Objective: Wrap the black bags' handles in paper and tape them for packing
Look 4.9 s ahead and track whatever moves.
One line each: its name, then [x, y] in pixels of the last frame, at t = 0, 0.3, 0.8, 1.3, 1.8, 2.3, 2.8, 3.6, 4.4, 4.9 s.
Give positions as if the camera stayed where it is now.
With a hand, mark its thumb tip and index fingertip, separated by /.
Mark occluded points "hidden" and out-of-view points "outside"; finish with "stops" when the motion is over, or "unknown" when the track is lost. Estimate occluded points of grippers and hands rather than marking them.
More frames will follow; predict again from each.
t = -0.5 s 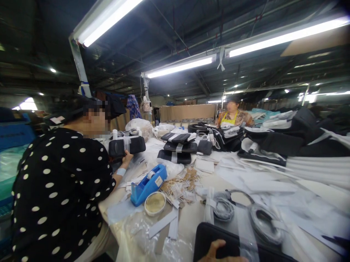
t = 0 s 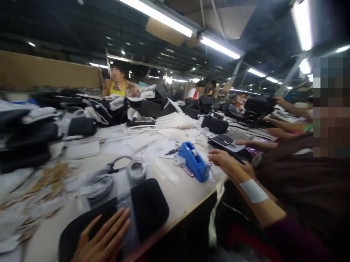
black bag with wrapped coiled straps: [118, 211] [118, 211] [118, 211] [118, 211] [118, 211] [118, 211] [118, 211] [118, 211] [121, 209] [120, 219]
small piece of clear tape: hidden [214, 172] [180, 172] [111, 188] [104, 187] [102, 184] [105, 173] hidden hidden hidden
right hand: [208, 152]/[208, 154] [213, 171]/[213, 172] [189, 180]/[188, 187] [120, 204]/[124, 208] [111, 210]/[115, 209] [105, 221]/[109, 219] [112, 202]/[113, 198] [127, 172]/[121, 159] [146, 183]/[148, 174] [149, 185]/[152, 177]

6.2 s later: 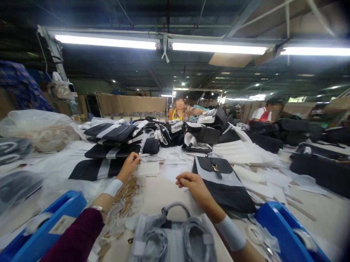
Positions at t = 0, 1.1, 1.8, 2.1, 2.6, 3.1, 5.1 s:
hang tag with string: [137, 167] [134, 163] [135, 170] [141, 173] [146, 175] [157, 202] [185, 207]
left hand: [142, 157]/[140, 161] [135, 145]/[131, 146] [131, 174]/[136, 163] [136, 168]/[138, 163] [133, 154]/[135, 154] [171, 159]/[177, 149] [181, 217]/[183, 221]
right hand: [180, 180]/[177, 181] [128, 172]/[137, 161] [141, 158]/[138, 156] [142, 158]/[140, 156] [152, 166]/[153, 164] [165, 193]/[163, 170] [180, 201]/[185, 206]

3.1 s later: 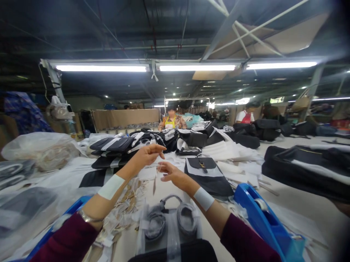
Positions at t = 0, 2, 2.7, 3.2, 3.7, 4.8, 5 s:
hang tag with string: [155, 183] [178, 195] [183, 193] [183, 183] [177, 190] [197, 184] [197, 182]
left hand: [162, 156]/[166, 150] [175, 203]/[177, 205] [175, 196]/[173, 196] [174, 192]/[170, 189] [172, 191]/[169, 184] [188, 198]/[191, 197] [187, 203]/[188, 201]
right hand: [161, 180]/[158, 167] [174, 192]/[178, 195] [179, 184]/[180, 186] [182, 187]/[182, 185] [180, 194]/[180, 193] [193, 188]/[189, 190] [192, 186]/[188, 188]

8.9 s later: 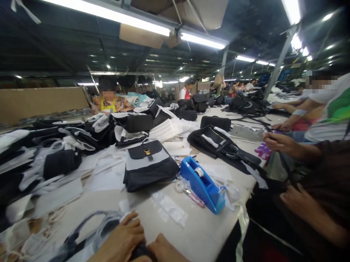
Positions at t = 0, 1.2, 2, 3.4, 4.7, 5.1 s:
black bag with wrapped coiled straps: [112, 249] outside outside [107, 246] outside outside
left hand: outside/[147, 260] outside/[142, 253] outside/[147, 244] outside/[137, 257] outside/[142, 255] [140, 261]/[142, 255]
right hand: outside outside/[155, 229] outside/[152, 221] [183, 139]/[185, 139] [171, 223]/[170, 200] [143, 236]/[136, 212]

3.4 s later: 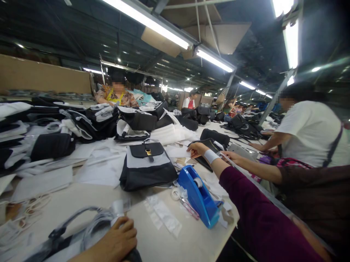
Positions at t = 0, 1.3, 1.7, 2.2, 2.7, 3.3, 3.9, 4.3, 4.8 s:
black bag with wrapped coiled straps: [101, 244] outside outside outside outside outside outside outside outside
white foam padding sheet: hidden outside outside outside outside [148, 257] [142, 247] [147, 259] hidden
left hand: outside/[129, 261] outside/[137, 260] outside/[137, 259] outside/[135, 259] outside/[137, 254] outside/[140, 257] outside/[141, 255] outside/[144, 253] outside/[141, 257]
right hand: [187, 146]/[189, 147] [170, 229]/[170, 205] [137, 239]/[133, 212] [135, 239]/[130, 217] [152, 247]/[141, 221] outside outside outside [138, 252]/[135, 228]

